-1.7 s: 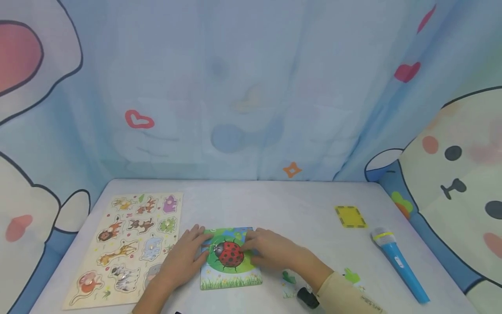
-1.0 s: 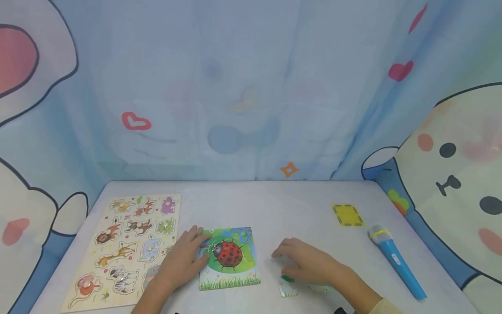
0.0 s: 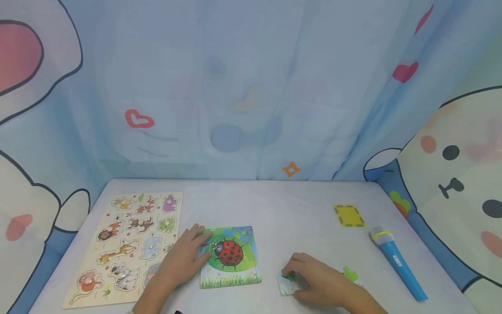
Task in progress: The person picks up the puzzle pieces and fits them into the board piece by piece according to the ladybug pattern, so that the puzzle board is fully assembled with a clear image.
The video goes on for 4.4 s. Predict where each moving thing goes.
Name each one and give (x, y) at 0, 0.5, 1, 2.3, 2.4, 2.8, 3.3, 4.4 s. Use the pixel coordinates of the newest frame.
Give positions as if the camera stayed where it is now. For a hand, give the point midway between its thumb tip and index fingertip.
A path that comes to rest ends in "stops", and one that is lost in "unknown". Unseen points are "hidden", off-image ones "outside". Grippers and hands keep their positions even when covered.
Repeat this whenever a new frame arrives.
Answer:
dark green and white corner puzzle piece: (286, 283) (269, 271) (239, 271) (211, 275) stops
right hand: (299, 283) (283, 271) (255, 270) (229, 270) (229, 270) (229, 269) (234, 269) (308, 257)

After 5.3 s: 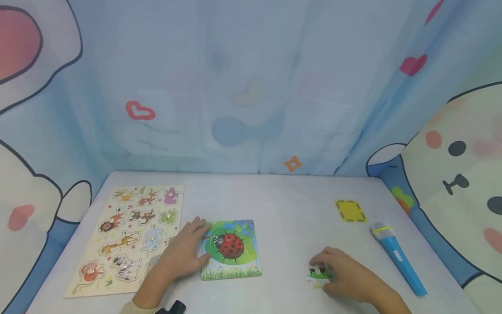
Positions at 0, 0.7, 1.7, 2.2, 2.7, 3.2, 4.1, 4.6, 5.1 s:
puzzle piece with black ladybug legs: (318, 275) (309, 264) (243, 261) (230, 266) stops
right hand: (327, 275) (315, 263) (258, 257) (245, 259) (243, 260) (245, 258) (284, 236) (325, 239) (349, 253)

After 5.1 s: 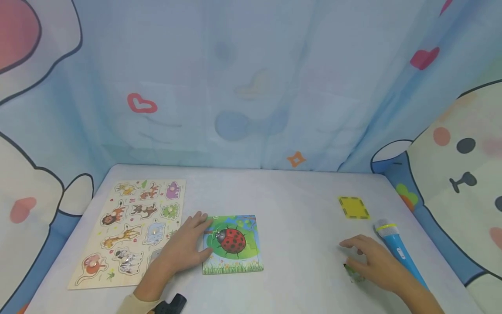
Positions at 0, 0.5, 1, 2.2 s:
light green and white corner puzzle piece: (355, 271) (354, 270) (346, 269) (266, 251)
right hand: (351, 250) (359, 266) (353, 265) (282, 249)

